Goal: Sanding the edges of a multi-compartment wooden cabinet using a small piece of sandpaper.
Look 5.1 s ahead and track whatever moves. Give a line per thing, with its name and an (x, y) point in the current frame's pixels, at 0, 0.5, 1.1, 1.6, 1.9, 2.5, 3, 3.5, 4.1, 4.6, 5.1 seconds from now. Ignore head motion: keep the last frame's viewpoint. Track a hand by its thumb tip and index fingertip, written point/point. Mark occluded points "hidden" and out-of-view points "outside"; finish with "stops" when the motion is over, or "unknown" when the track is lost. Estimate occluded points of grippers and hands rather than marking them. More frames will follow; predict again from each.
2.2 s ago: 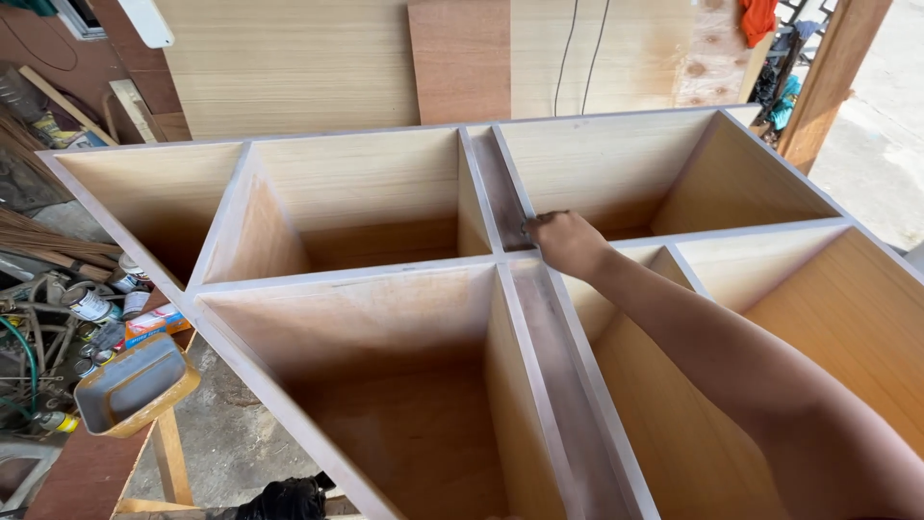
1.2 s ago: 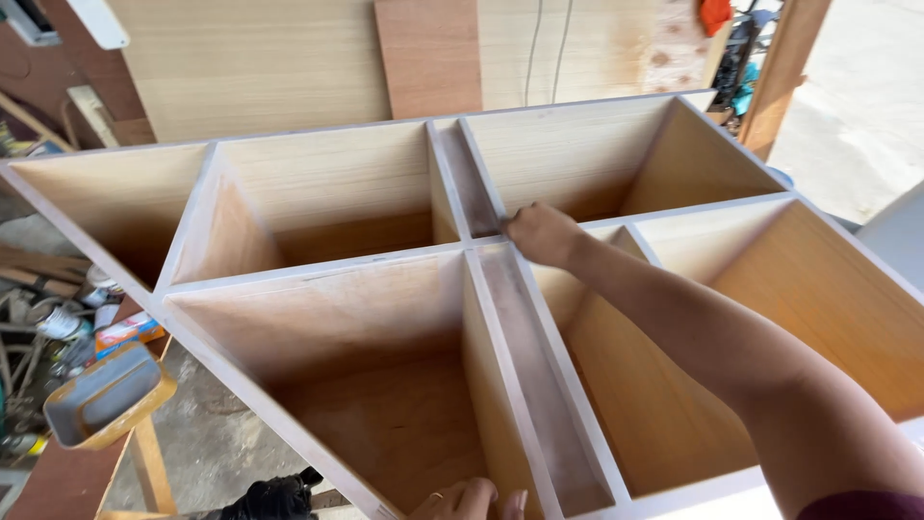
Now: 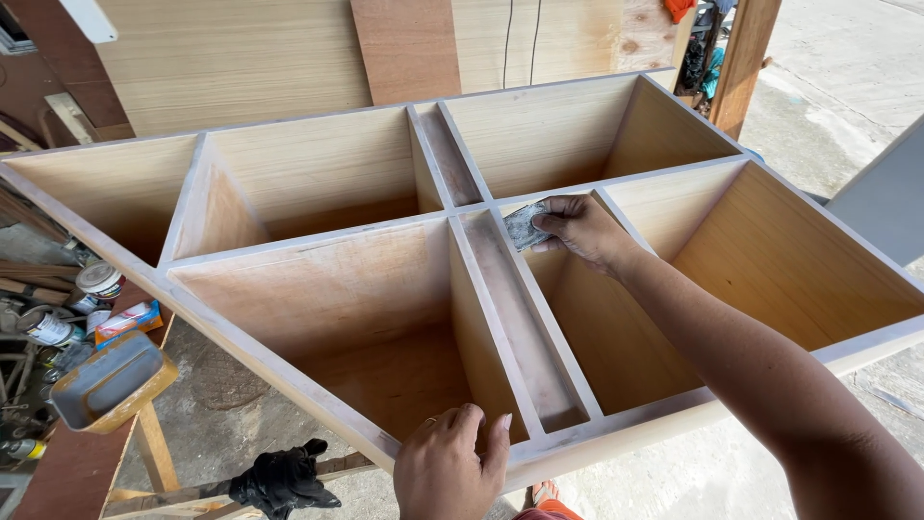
small folded gray sandpaper: (525, 227) (511, 234) (491, 254) (484, 285) (451, 329) (451, 314) (441, 307) (433, 315) (436, 315) (444, 310) (437, 323)
left hand: (500, 415)/(472, 447) (504, 413)/(473, 444) (502, 412)/(473, 447) (475, 376)/(455, 372) (435, 319)/(433, 308) (433, 302)/(439, 316) (419, 295)/(422, 309) (409, 308)/(416, 323) (422, 325)/(411, 306) (426, 333)/(422, 328) (427, 347)/(416, 346)
right hand: (534, 221)/(522, 221) (519, 229)/(512, 225) (511, 255)/(507, 265) (508, 283)/(499, 287) (480, 322)/(465, 319) (449, 318)/(446, 316) (441, 328)/(433, 304) (431, 335)/(421, 314) (435, 288)/(438, 306) (451, 288)/(437, 285) (452, 303)/(426, 280)

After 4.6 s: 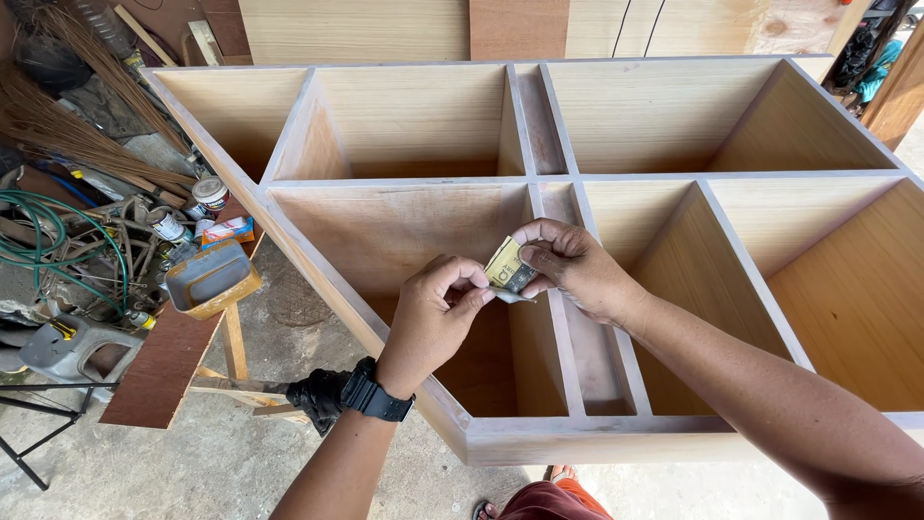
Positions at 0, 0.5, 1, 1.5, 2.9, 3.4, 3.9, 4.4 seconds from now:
small folded gray sandpaper: (510, 270) (500, 282) (501, 287) (500, 295) (460, 271) (464, 274) (458, 286) (449, 295)
left hand: (488, 288)/(484, 283) (486, 302)/(476, 299) (485, 302)/(483, 283) (473, 300)/(473, 287) (457, 286)/(437, 266) (449, 290)/(438, 260) (437, 293)/(438, 254) (448, 284)/(441, 275)
right hand: (520, 251)/(507, 245) (519, 265)/(497, 237) (510, 276)/(496, 235) (491, 286)/(483, 258) (443, 281)/(445, 257) (450, 287)/(450, 241) (456, 250)/(461, 260) (449, 284)/(447, 250)

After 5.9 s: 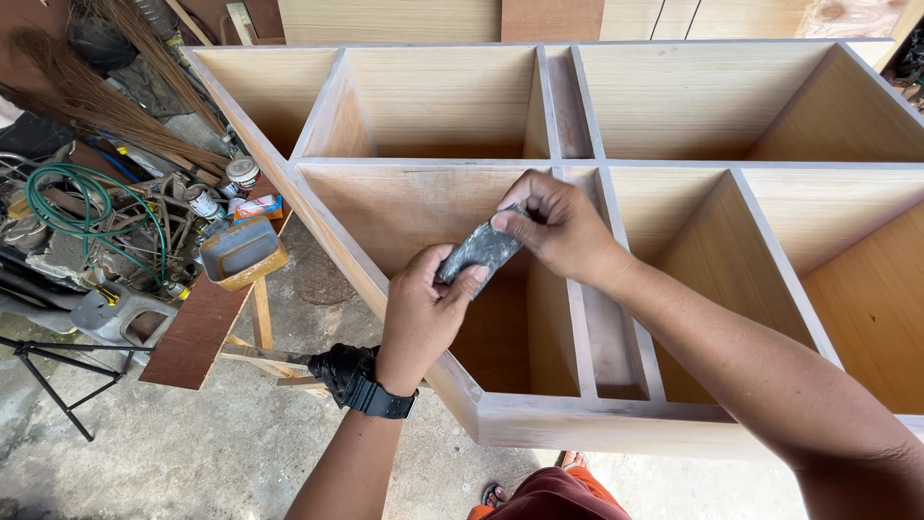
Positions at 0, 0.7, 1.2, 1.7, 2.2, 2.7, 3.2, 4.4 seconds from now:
small folded gray sandpaper: (481, 250) (500, 277) (490, 268) (499, 269) (502, 278) (506, 275) (526, 285) (551, 159)
left hand: (481, 268)/(465, 256) (481, 274)/(485, 273) (482, 264)/(480, 253) (488, 267)/(490, 271) (480, 269)/(488, 267) (486, 263)/(486, 263) (492, 266)/(487, 267) (480, 272)/(471, 265)
right hand: (492, 223)/(495, 213) (513, 263)/(505, 265) (498, 265)/(487, 269) (499, 275)/(485, 270) (512, 270)/(515, 273) (511, 271)/(509, 274) (505, 275)/(502, 277) (559, 172)/(556, 173)

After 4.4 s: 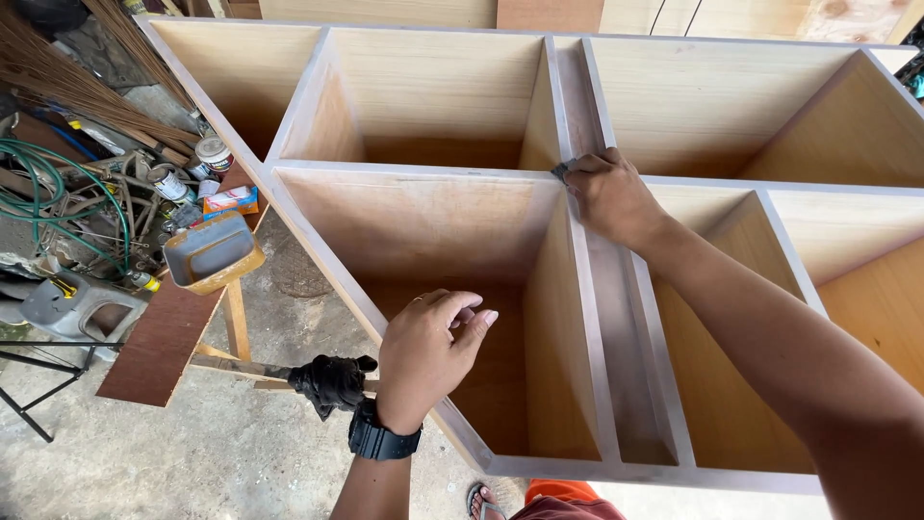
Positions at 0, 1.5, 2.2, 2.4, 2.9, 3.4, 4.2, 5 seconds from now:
small folded gray sandpaper: (563, 170) (560, 144) (551, 121) (555, 148) (557, 138) (553, 136) (548, 128) (556, 166)
right hand: (572, 186)/(568, 187) (583, 157)/(564, 160) (575, 135)/(559, 140) (590, 162)/(568, 166) (588, 155)/(565, 155) (587, 149)/(565, 152) (583, 142)/(558, 141) (596, 180)/(575, 189)

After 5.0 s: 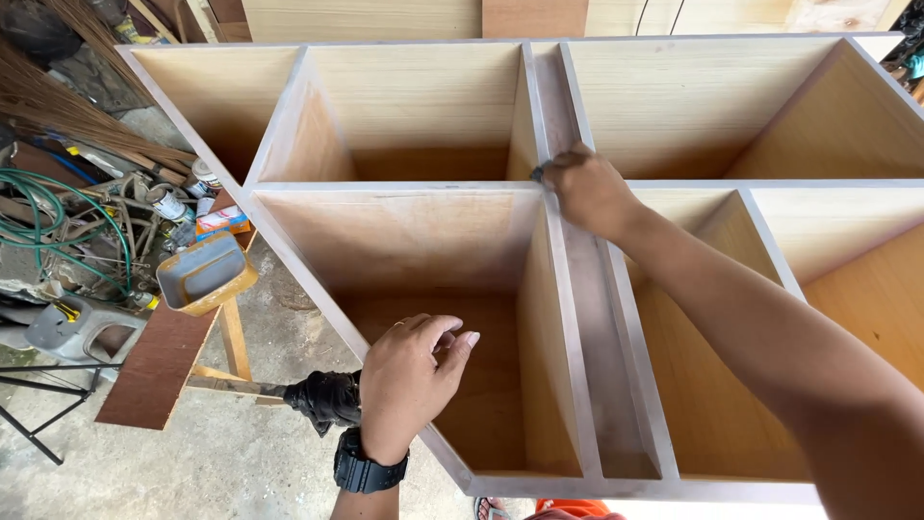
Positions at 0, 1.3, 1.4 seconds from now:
small folded gray sandpaper: (540, 173) (541, 189) (550, 225)
right hand: (581, 186)/(561, 196) (576, 199)/(545, 198) (569, 236)/(561, 239)

